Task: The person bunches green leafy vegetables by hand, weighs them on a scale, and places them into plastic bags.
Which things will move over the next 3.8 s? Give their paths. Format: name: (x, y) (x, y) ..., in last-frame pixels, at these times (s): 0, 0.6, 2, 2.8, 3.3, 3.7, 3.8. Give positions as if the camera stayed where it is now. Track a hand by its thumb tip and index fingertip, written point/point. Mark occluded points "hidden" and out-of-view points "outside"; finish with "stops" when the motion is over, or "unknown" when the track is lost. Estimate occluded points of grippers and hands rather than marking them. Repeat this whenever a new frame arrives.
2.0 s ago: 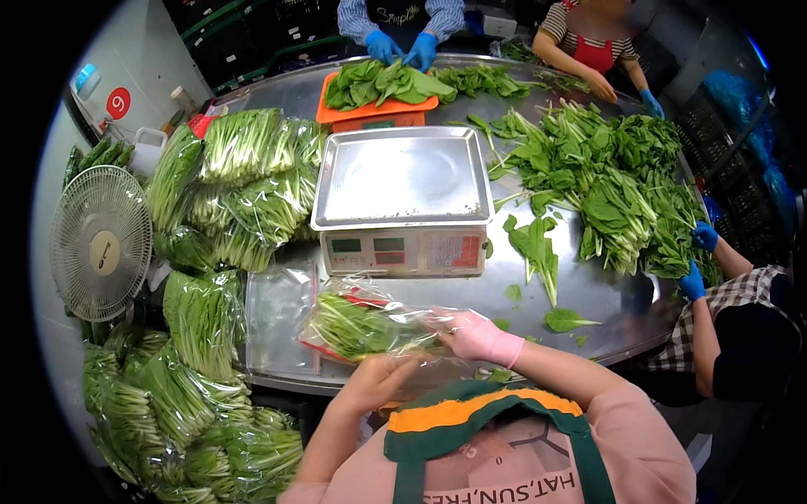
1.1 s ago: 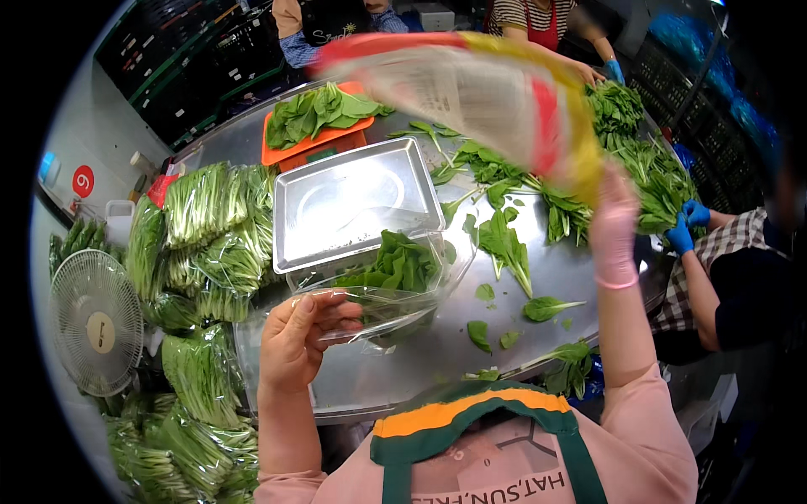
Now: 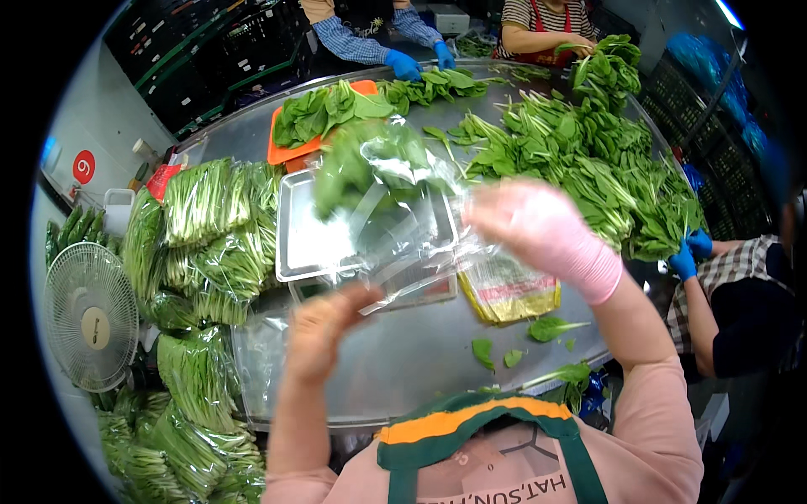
clear plastic bag of greens: (372, 183) (371, 210) (378, 246) (400, 349) (403, 348) (365, 312) (332, 356)
left hand: (337, 302)/(357, 292) (374, 336)/(391, 342) (330, 310)/(333, 304) (344, 376)/(344, 374) (427, 353)/(414, 319) (307, 386)/(313, 363) (314, 407)/(316, 374)
right hand: (491, 222)/(465, 208) (376, 242)/(372, 218) (437, 277)/(430, 275) (431, 310)/(430, 314) (463, 336)/(434, 332) (421, 310)/(410, 306) (386, 359)/(374, 336)

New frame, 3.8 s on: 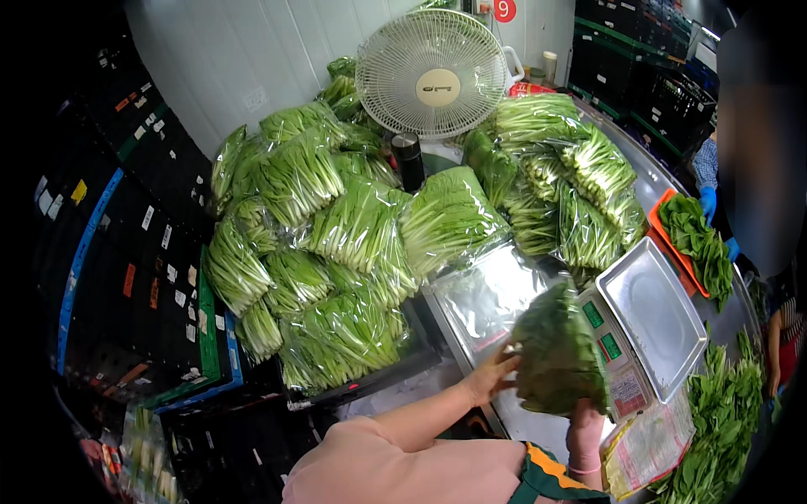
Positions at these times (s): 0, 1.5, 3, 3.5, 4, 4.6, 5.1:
woven sack sheet with red and yellow edges: (649, 444) (649, 444) (555, 404) (582, 400) stops
bunch of leafy greens: hidden outside outside outside outside (616, 415) (632, 415)
left hand: (507, 355)/(521, 340) (633, 401)/(639, 389) (551, 416)/(580, 408) unknown
right hand: (576, 399)/(588, 381) (661, 428)/(653, 394) (599, 479)/(613, 477) outside outside (628, 501)/outside outside/(632, 497)

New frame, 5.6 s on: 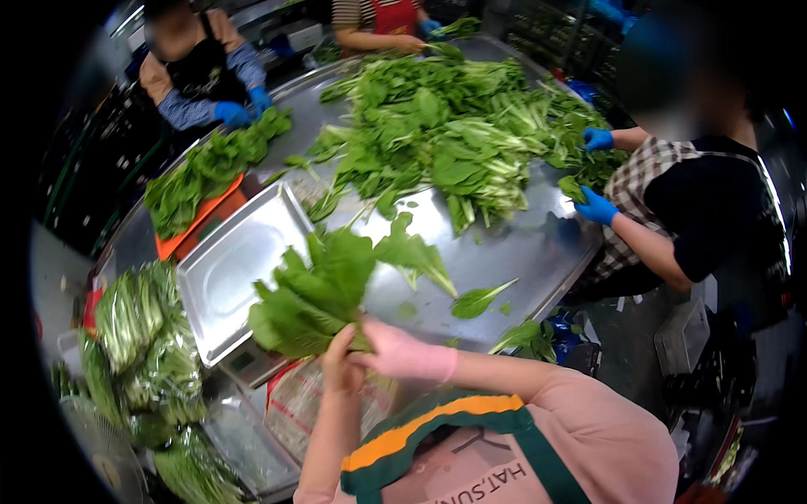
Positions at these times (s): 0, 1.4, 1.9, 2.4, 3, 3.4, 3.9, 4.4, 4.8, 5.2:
bunch of leafy greens: (315, 300) (233, 266) stops
bunch of leafy greens: hidden (435, 228) (430, 231) (368, 296) (435, 292) (389, 304) (364, 322) (383, 318) (376, 325) (380, 319)
left hand: (345, 323)/(346, 303) (390, 383)/(371, 345) (395, 370)/(385, 340) (413, 316)/(412, 311) (425, 340)/(417, 319) (407, 333)/(419, 322) (396, 331)/(400, 322) (413, 343)/(404, 329) (411, 342)/(410, 335) (405, 336)/(406, 329)
right hand: (352, 354)/(351, 305) (475, 249)/(480, 244) (468, 255)/(468, 256) (463, 304)/(453, 301) (423, 327)/(421, 327) (415, 340)/(413, 348) (439, 321)/(441, 332) (412, 327)/(418, 322) stops

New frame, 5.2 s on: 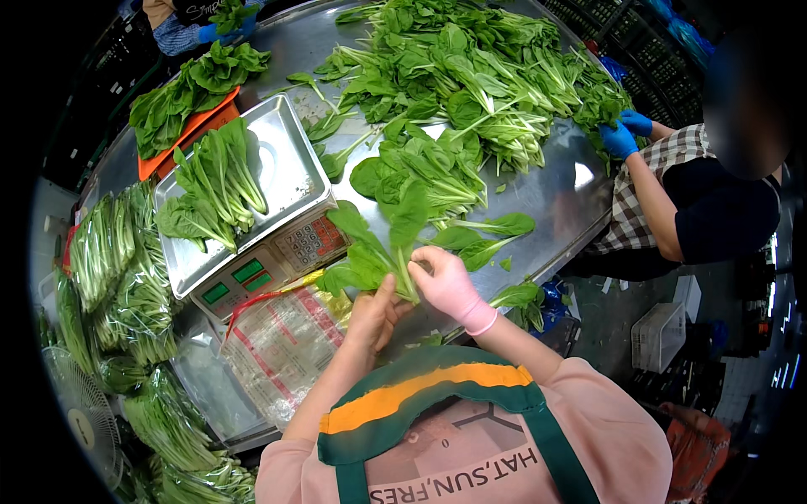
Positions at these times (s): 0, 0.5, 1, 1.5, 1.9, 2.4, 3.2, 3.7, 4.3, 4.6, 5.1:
bunch of leafy greens: (372, 256) (355, 250) (378, 241) (317, 240) (329, 256) (383, 203) (324, 250) (315, 260) (308, 266) (324, 254) (299, 258)
left hand: (397, 278)/(399, 271) (393, 269)/(391, 267) (399, 271)/(406, 262) (357, 263)/(351, 249) (366, 263)/(371, 268) (404, 240)/(392, 236) (378, 265)/(371, 248) (356, 268)/(354, 260) (364, 268)/(359, 267) (378, 277)/(369, 260) (354, 271)/(346, 266)
right hand: (410, 267)/(411, 260) (422, 287)/(422, 264) (408, 289)/(401, 298) (466, 205)/(466, 194) (476, 204)/(466, 205) (417, 247)/(415, 246) (413, 254)/(412, 259) (450, 221)/(453, 216) (457, 211)/(443, 215) (424, 244)/(419, 245) (483, 188)/(481, 188)

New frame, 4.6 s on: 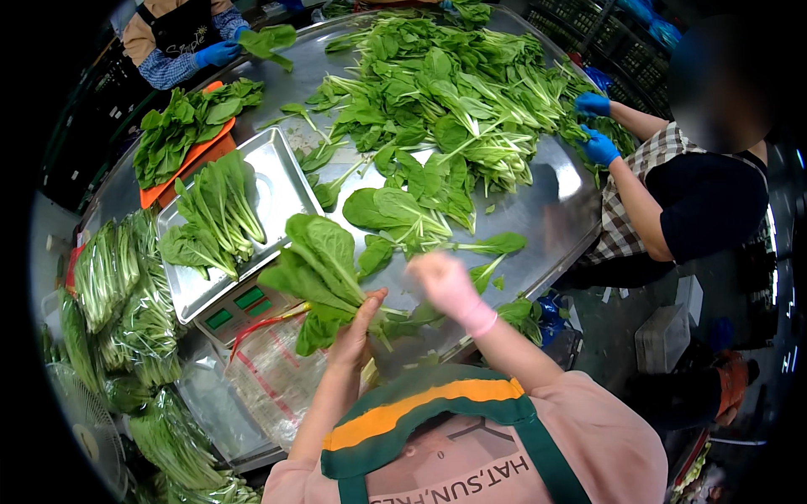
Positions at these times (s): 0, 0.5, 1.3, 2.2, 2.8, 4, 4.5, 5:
bunch of leafy greens: (322, 280) (299, 284) (333, 264) (327, 280) (337, 298) (342, 256) (360, 260) (337, 272)
left hand: (374, 301)/(365, 284) (351, 295)/(343, 291) (383, 294)/(372, 278) (383, 302)/(372, 290) (383, 344)/(378, 330) (396, 279)/(390, 269) (391, 293)/(388, 281) (388, 297)/(385, 288)
right hand: (417, 267)/(412, 269) (472, 210)/(470, 210) (397, 299)/(396, 303) (406, 299)/(397, 311) (470, 218)/(476, 216) (429, 270)/(423, 270) (401, 297)/(400, 313) (409, 289)/(409, 298)

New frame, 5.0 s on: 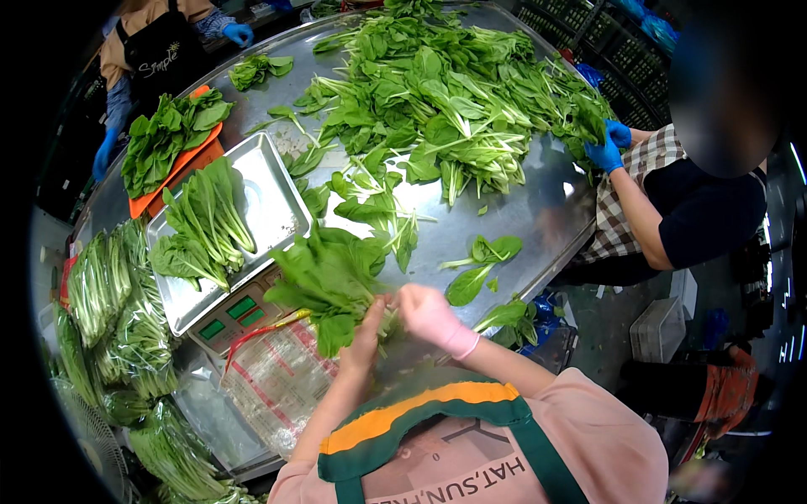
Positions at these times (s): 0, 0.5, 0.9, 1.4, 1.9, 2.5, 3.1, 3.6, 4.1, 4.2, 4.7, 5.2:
bunch of leafy greens: (328, 280) (324, 297) (317, 289) (279, 282) (281, 285) (294, 282) (301, 289) (332, 252) (280, 288) (289, 288) (291, 286) (394, 314)
left hand: (381, 304)/(377, 294) (350, 315)/(346, 302) (352, 312)/(347, 302) (339, 296)/(338, 290) (344, 305)/(337, 298) (352, 307)/(345, 298) (360, 309)/(350, 298) (379, 281)/(377, 267) (343, 312)/(344, 299) (354, 311)/(352, 297) (355, 290)/(351, 275) (378, 305)/(381, 289)
right hand: (401, 295)/(401, 304) (390, 274)/(379, 245) (444, 201)/(449, 212) (439, 224)/(438, 205) (456, 178)/(460, 141) (496, 154)/(508, 144) (467, 192)/(466, 193) (388, 286)/(390, 296) (422, 252)/(425, 248) (436, 226)/(437, 219) (401, 262)/(383, 274) (391, 267)/(386, 263)

